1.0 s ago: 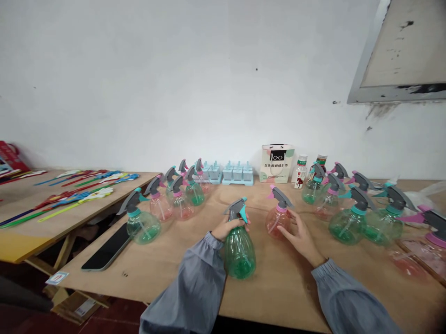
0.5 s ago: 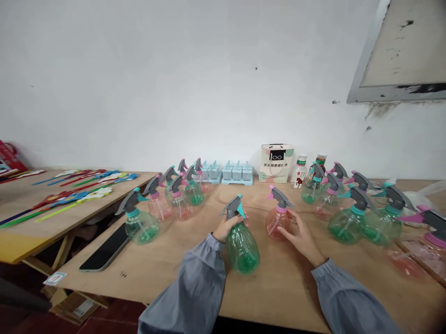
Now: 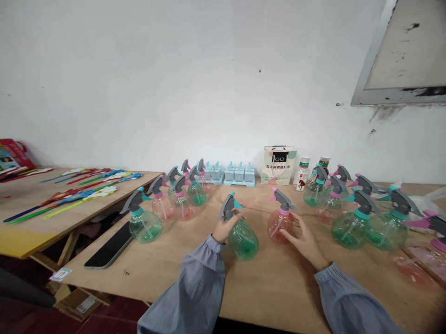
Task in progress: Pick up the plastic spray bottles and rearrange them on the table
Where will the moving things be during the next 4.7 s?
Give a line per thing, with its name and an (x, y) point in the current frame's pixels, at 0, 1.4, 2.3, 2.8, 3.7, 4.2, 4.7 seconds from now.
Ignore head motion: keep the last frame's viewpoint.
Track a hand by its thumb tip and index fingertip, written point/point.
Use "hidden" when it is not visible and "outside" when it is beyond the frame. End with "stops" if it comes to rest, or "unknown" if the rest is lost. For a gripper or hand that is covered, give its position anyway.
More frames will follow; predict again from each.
green spray bottle with teal collar: (240, 233) (169, 219) stops
pink spray bottle: (282, 220) (281, 220) (249, 229) (246, 231) (246, 238) stops
green spray bottle with teal collar: (353, 225) (353, 225) (353, 225) (324, 223) (287, 221) stops
left hand: (242, 213)/(240, 206) (165, 201)/(129, 199) (257, 215)/(249, 199) (245, 204)/(244, 197) (242, 210)/(244, 206) (246, 212)/(246, 206) (247, 212)/(246, 204)
right hand: (281, 229)/(287, 212) (281, 229)/(287, 212) (329, 219)/(348, 210) unknown

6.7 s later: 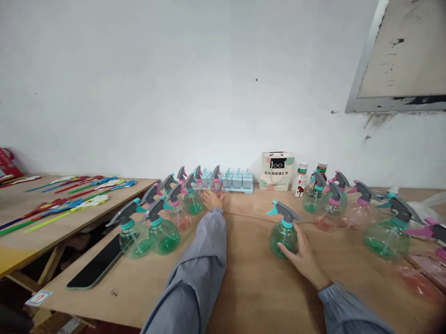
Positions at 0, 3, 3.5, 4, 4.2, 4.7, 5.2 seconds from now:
green spray bottle with teal collar: (284, 234) (240, 248) (232, 238) (209, 213) (209, 211) (208, 207) (209, 198)
pink spray bottle: (330, 211) (293, 234) stops
left hand: (225, 192)/(213, 186) (244, 223)/(244, 217) (237, 215)/(233, 208) (215, 195)/(211, 190) (215, 197)/(210, 192) (214, 210)/(204, 200) (216, 200)/(204, 191)

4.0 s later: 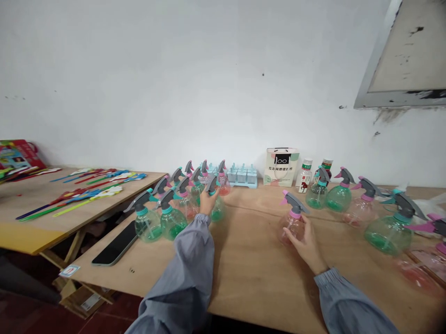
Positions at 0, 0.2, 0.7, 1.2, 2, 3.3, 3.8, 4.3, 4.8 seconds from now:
green spray bottle with teal collar: (215, 203) (215, 202) (214, 199) (215, 190) stops
pink spray bottle: (293, 225) (294, 224) (293, 225) (293, 224) (262, 231) (248, 233) (249, 233) (250, 232) (251, 236)
green spray bottle with teal collar: (318, 191) (318, 191) (318, 191) (318, 191) (318, 191) (300, 222) (296, 224) stops
left hand: (221, 188)/(217, 183) (220, 189)/(216, 185) (219, 202)/(210, 192) (221, 193)/(210, 184) (271, 221)/(257, 198) (249, 213)/(250, 209) (251, 213)/(250, 210) (251, 213)/(252, 206) (253, 217)/(252, 213)
right hand: (286, 228)/(298, 213) (286, 228)/(298, 213) (286, 227)/(298, 213) (286, 228)/(297, 213) (281, 228)/(282, 213) (296, 232)/(311, 220) (292, 234)/(303, 218) stops

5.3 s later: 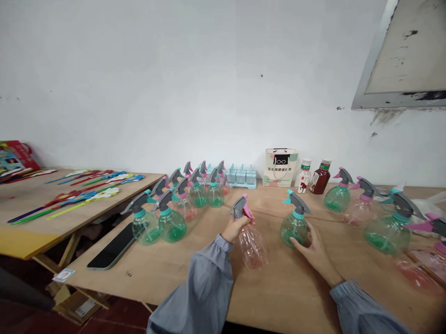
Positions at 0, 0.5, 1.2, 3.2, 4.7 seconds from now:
pink spray bottle: (251, 239) (232, 220) (208, 211) (206, 203) (206, 203)
green spray bottle with teal collar: (295, 225) (294, 224) (295, 225) (250, 238) (250, 243)
pink spray bottle: (427, 262) (427, 262) (427, 262) (355, 253) (296, 224)
left hand: (253, 218)/(252, 214) (238, 205)/(235, 198) (216, 207)/(204, 200) (259, 219)/(255, 206) (246, 216)/(249, 215)
right hand: (292, 236)/(301, 221) (292, 236)/(301, 220) (291, 236)/(300, 220) (341, 257)/(354, 239) (289, 230)/(301, 214)

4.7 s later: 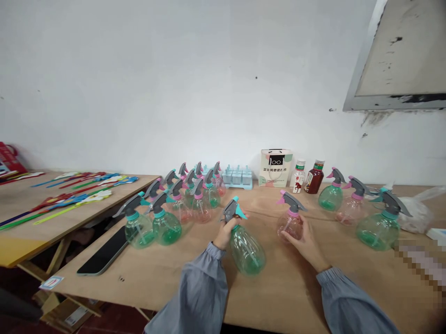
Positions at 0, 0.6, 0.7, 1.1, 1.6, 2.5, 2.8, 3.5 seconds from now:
green spray bottle with teal collar: (245, 244) (245, 243) (242, 241) (192, 229) (188, 226) stops
pink spray bottle: (291, 224) (291, 223) (292, 223) (290, 224) (290, 224) (266, 231) (249, 233) (246, 233)
left hand: (241, 217)/(244, 216) (240, 216)/(242, 216) (240, 216)/(241, 214) (196, 210)/(194, 207) (192, 205)/(188, 204) (273, 223)/(252, 199) (256, 214)/(251, 202) (245, 211)/(249, 207)
right hand: (284, 230)/(295, 214) (284, 231)/(295, 214) (284, 231)/(295, 214) (284, 230)/(295, 214) (283, 231)/(294, 214) (269, 243)/(274, 220) (352, 221)/(395, 217) unknown

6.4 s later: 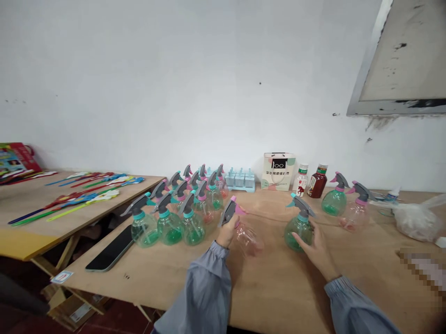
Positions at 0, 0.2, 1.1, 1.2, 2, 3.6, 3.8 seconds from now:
pink spray bottle: (245, 233) (235, 223) (235, 205) (235, 201) (233, 185) stops
green spray bottle with teal collar: (300, 228) (299, 229) (300, 229) (299, 228) (296, 229) (246, 239) (247, 240)
pink spray bottle: (356, 212) (356, 212) (356, 212) (356, 212) (356, 212) (301, 226) (295, 227)
left hand: (239, 213)/(236, 216) (239, 209)/(239, 206) (237, 217)/(227, 207) (237, 210)/(227, 201) (236, 195)/(228, 186) (249, 218)/(249, 212) (248, 218)/(247, 214)
right hand: (294, 232)/(305, 218) (294, 232)/(305, 218) (294, 232)/(305, 218) (294, 232)/(305, 218) (290, 236)/(301, 221) (290, 234)/(307, 221) (286, 237)/(301, 222)

